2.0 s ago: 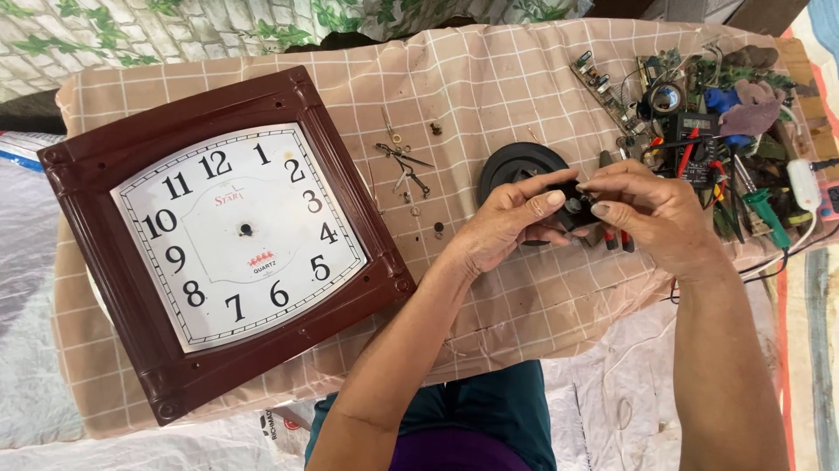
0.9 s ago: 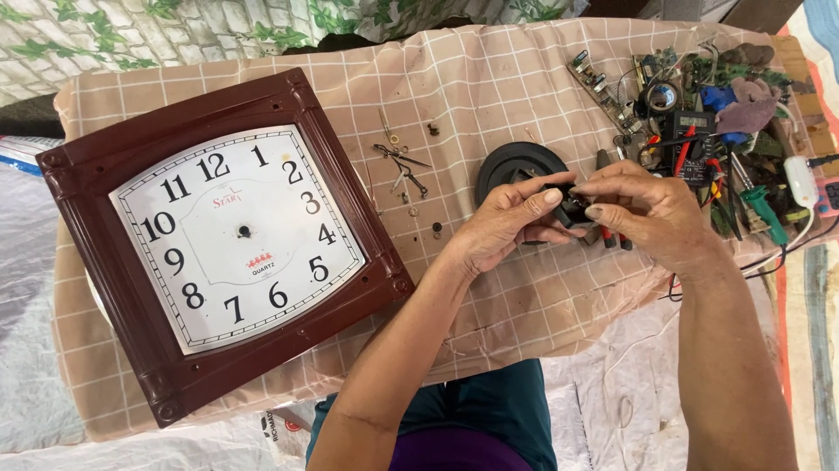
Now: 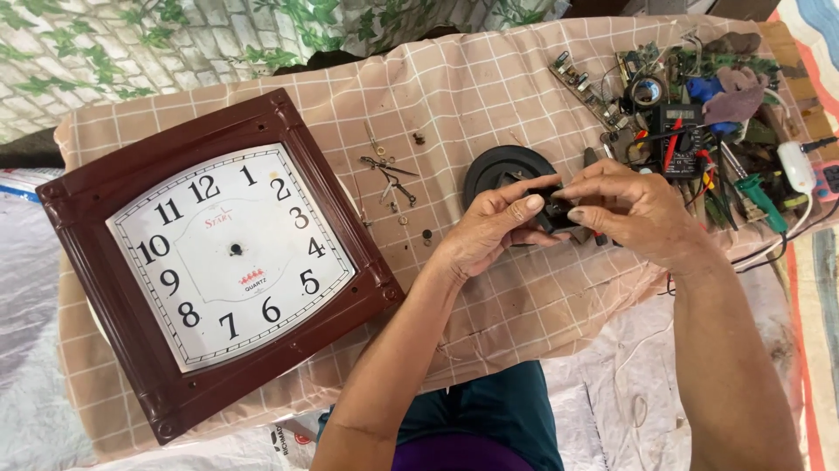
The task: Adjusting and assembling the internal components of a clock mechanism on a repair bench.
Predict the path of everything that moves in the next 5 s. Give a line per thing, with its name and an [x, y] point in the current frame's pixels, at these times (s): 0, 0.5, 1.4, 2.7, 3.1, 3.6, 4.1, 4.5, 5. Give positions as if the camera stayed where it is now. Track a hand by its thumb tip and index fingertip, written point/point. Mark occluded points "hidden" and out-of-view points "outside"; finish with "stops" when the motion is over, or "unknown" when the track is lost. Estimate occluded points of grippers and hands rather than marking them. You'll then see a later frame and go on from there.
small black clock movement: [554, 211] [561, 213] [566, 213] [563, 213] [566, 217] [566, 222] [567, 222] [563, 222] [548, 218]
left hand: [539, 204]/[558, 178] [547, 205]/[566, 180] [545, 204]/[565, 184] [549, 203]/[567, 182] [561, 207]/[575, 181] [556, 213]/[566, 187] [558, 216]/[567, 186] [560, 218]/[566, 183] [546, 217]/[553, 185]

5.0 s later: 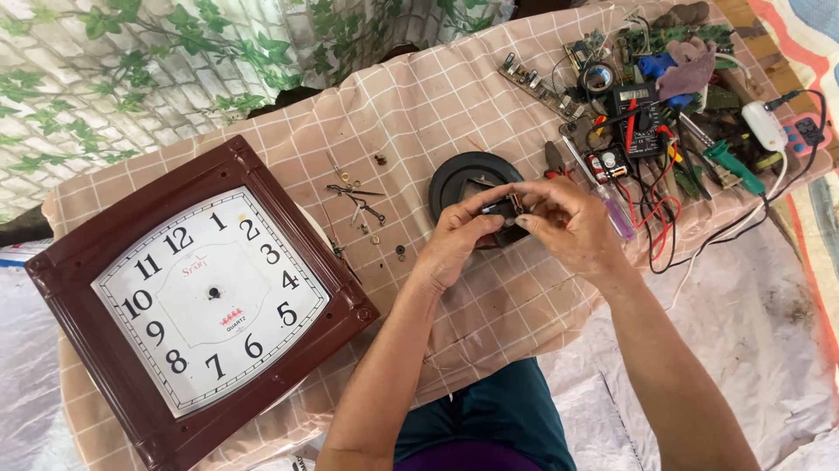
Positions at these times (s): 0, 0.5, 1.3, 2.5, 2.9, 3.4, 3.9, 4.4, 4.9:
small black clock movement: [505, 218] [507, 221] [495, 225] [493, 233] [492, 235] [495, 232] [494, 231] [494, 229] [494, 217]
left hand: [503, 217]/[507, 185] [512, 212]/[515, 182] [497, 217]/[508, 193] [498, 221]/[508, 196] [498, 225]/[508, 199] [500, 219]/[511, 194] [497, 209]/[512, 194] [498, 215]/[515, 199] [490, 203]/[502, 186]
right hand: [519, 218]/[517, 189] [523, 212]/[518, 195] [517, 214]/[513, 203] [512, 219]/[511, 213] [506, 225]/[506, 218] [511, 234]/[515, 213] [506, 240]/[513, 215] [512, 233]/[510, 207] [509, 222]/[511, 202]

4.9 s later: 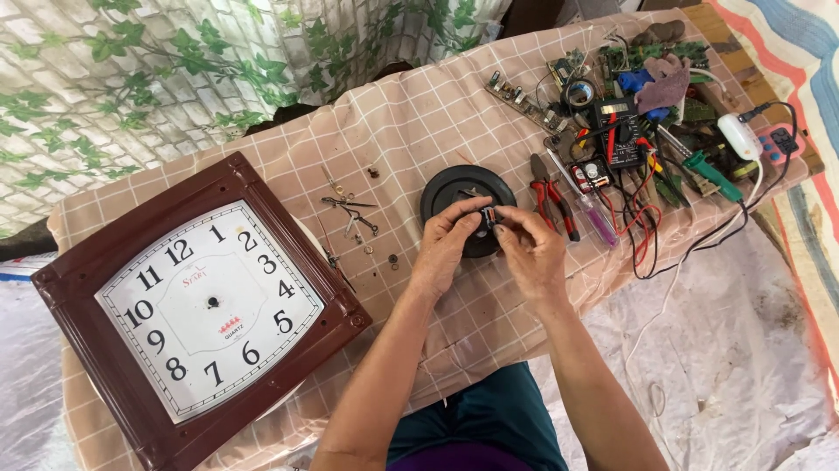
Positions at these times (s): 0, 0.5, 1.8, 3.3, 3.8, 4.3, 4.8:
left hand: [477, 210]/[489, 194] [467, 216]/[482, 195] [500, 248]/[480, 179] [473, 232]/[485, 183] [476, 236]/[487, 186] [474, 234]/[488, 187] [479, 228]/[487, 189]
right hand: [497, 228]/[498, 209] [501, 217]/[496, 199] [508, 209]/[512, 192] [521, 218]/[526, 207] [510, 224]/[516, 211] [513, 219]/[518, 210] [509, 215]/[514, 212]

